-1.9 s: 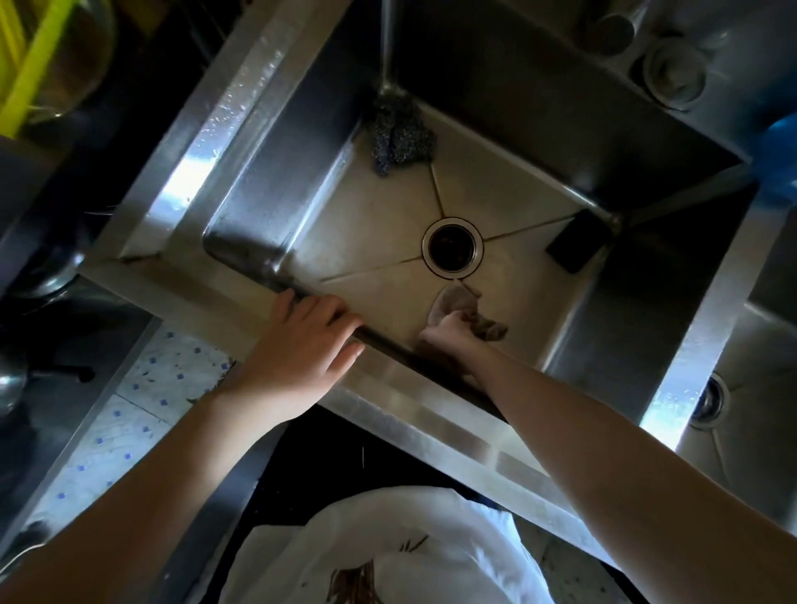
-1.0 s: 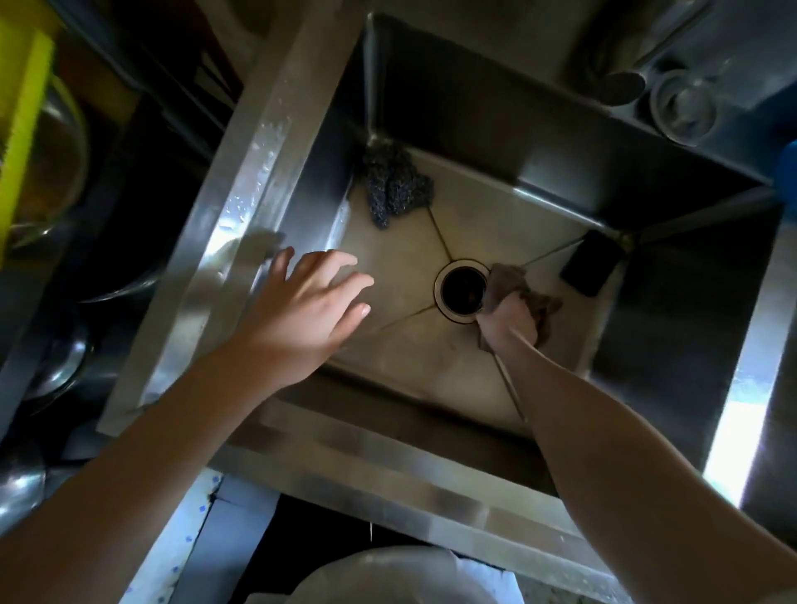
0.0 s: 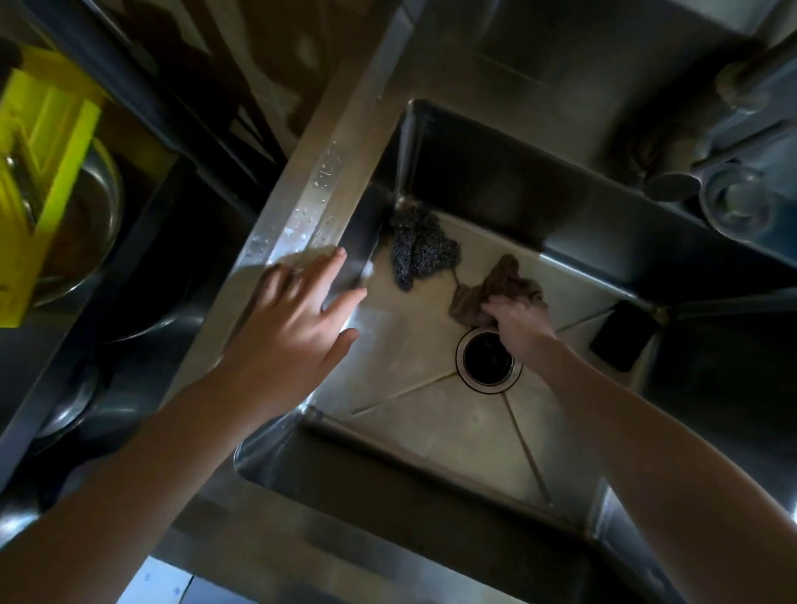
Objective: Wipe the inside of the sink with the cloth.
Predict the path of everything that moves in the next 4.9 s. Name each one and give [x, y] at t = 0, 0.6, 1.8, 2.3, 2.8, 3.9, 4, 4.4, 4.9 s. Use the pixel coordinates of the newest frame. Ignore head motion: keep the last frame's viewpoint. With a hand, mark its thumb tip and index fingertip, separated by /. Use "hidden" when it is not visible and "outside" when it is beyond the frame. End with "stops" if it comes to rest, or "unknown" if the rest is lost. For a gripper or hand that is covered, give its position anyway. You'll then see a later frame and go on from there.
brown cloth: [493, 294] [461, 288] [372, 385] [449, 386] [448, 425] [493, 453] [498, 455] [510, 478] [459, 466]
left hand: [350, 324]/[347, 288] [346, 328]/[344, 293] [317, 357]/[321, 322] [321, 400]/[326, 362] [323, 456]/[320, 407] [328, 502]/[322, 420] [331, 510]/[324, 426] [321, 536]/[319, 449] [129, 584]/[136, 479]
right hand: [503, 317]/[482, 300] [478, 305]/[452, 293] [389, 420]/[367, 406] [472, 419]/[443, 402] [510, 497]/[470, 463] [543, 469]/[497, 439] [552, 468]/[503, 438] [570, 482]/[518, 455] [533, 469]/[476, 446]

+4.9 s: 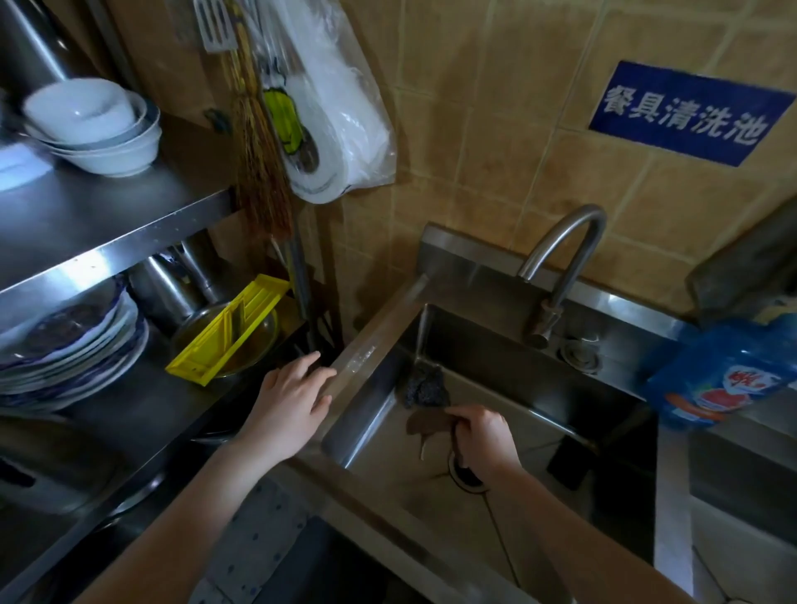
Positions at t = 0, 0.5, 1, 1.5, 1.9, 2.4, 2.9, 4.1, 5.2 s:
brown cloth: [435, 423] [407, 455] [383, 457] [375, 462] [421, 440] [418, 490] [424, 446] [470, 415] [413, 481]
left hand: [329, 393]/[335, 368] [322, 437]/[326, 413] [331, 429]/[336, 404] [334, 426]/[338, 403] [349, 421]/[353, 399] [349, 425]/[356, 404] [355, 430]/[362, 407] [359, 418]/[365, 400] [338, 439]/[346, 417]
right hand: [466, 425]/[442, 412] [435, 456]/[415, 444] [395, 456]/[382, 449] [391, 474]/[372, 462] [424, 450]/[416, 449] [429, 513]/[409, 502] [425, 459]/[415, 458] [476, 422]/[471, 408] [425, 483]/[408, 474]

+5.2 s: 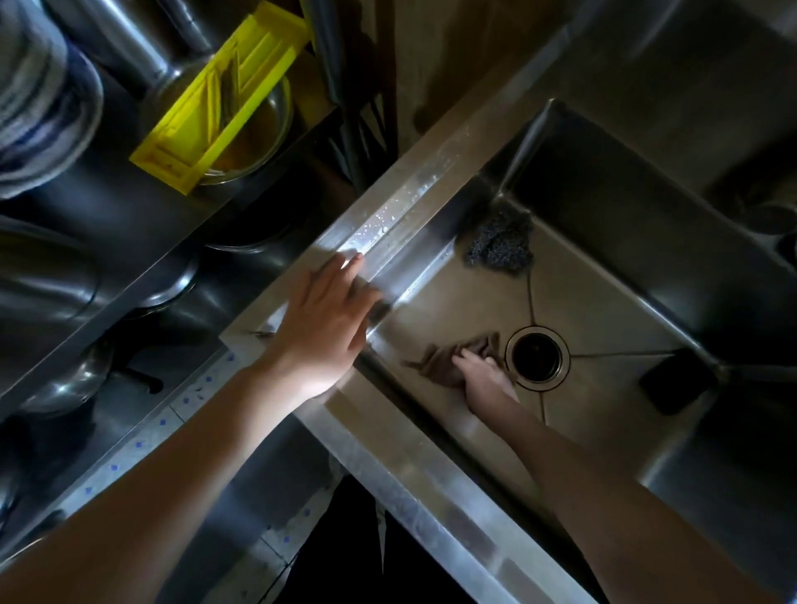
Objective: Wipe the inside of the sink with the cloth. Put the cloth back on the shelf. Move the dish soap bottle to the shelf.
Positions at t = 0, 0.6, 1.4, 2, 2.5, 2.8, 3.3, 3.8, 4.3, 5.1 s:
brown cloth: [456, 360] [470, 370] [426, 266] outside outside outside outside stops
left hand: [357, 322]/[373, 292] [332, 324]/[351, 288] [163, 266]/[182, 199] outside outside outside outside outside [214, 46]/outside outside
right hand: [471, 370]/[451, 351] [497, 389]/[478, 359] [494, 276]/[426, 239] unknown

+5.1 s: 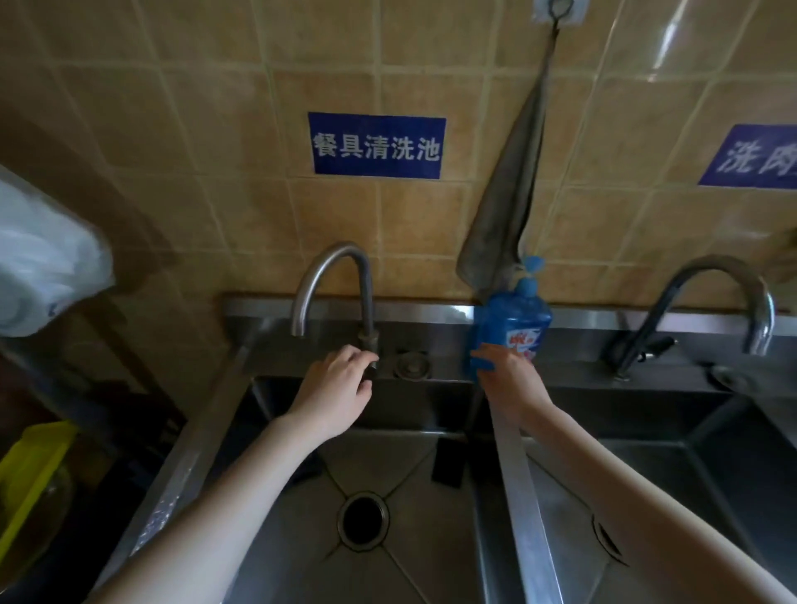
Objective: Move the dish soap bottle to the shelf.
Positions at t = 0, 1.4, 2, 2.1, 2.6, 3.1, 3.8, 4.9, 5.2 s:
blue dish soap pump bottle: [512, 326] [509, 335] [499, 331] [495, 324] [445, 305] [202, 325] outside outside outside
left hand: [371, 375]/[378, 350] [501, 359]/[486, 319] [482, 356]/[470, 317] [478, 349]/[466, 310] [427, 344]/[407, 292] [158, 405]/[126, 316] outside outside outside
right hand: [482, 373]/[470, 357] [509, 376]/[516, 339] [495, 367]/[500, 338] [492, 368]/[496, 335] [448, 363]/[447, 317] [228, 408]/[225, 328] outside outside outside

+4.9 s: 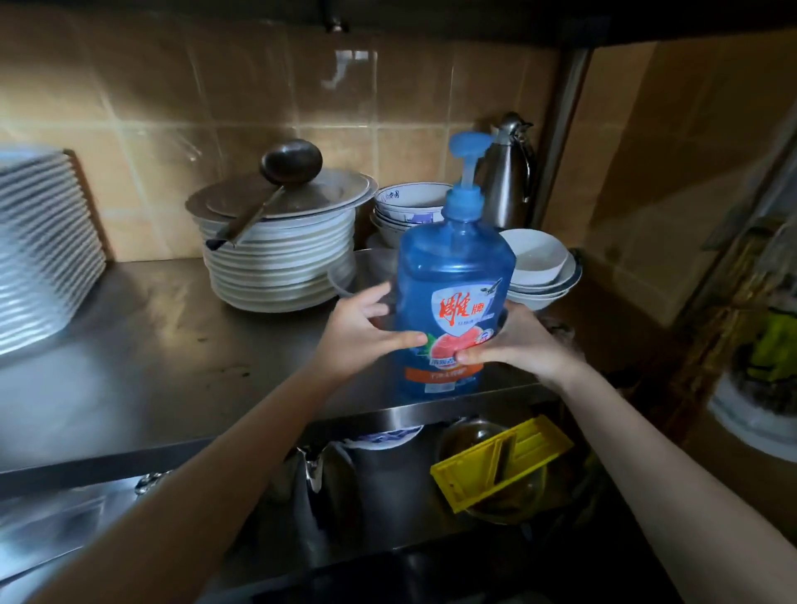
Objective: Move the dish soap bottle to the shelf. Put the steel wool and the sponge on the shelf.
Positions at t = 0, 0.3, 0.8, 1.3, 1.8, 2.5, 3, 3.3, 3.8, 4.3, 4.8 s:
blue dish soap pump bottle: [451, 299] [442, 287] [440, 286] [434, 283] stops
left hand: [423, 342]/[393, 284] [416, 321]/[382, 271] [416, 322]/[381, 271] [444, 451]/[436, 421] outside/[578, 575] outside outside outside outside outside outside
right hand: [452, 361]/[454, 309] [445, 346]/[447, 303] [449, 347]/[470, 291] [525, 511]/[533, 462] outside outside outside outside outside outside outside

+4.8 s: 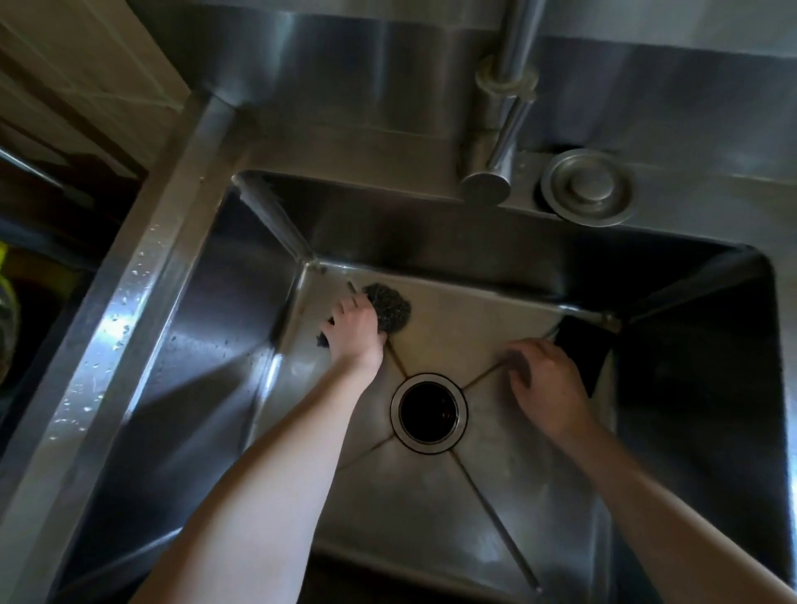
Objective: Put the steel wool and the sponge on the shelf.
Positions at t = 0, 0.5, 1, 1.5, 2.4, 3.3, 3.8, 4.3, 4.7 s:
steel wool scrubber: [376, 310] [439, 316] [429, 318] [400, 318] [360, 322] [196, 317] outside hidden hidden
dark rectangular sponge: [583, 349] [579, 346] [575, 345] [558, 352] [527, 349] [408, 317] [43, 318] outside hidden
left hand: [383, 333]/[357, 300] [448, 343]/[424, 303] [436, 341]/[413, 303] [407, 346]/[384, 305] [361, 354]/[336, 313] [155, 384]/[112, 315] outside unknown
right hand: [516, 376]/[508, 351] [559, 370]/[585, 351] [549, 371]/[585, 345] [542, 387]/[579, 357] [529, 387]/[556, 345] [401, 398]/[424, 272] outside unknown

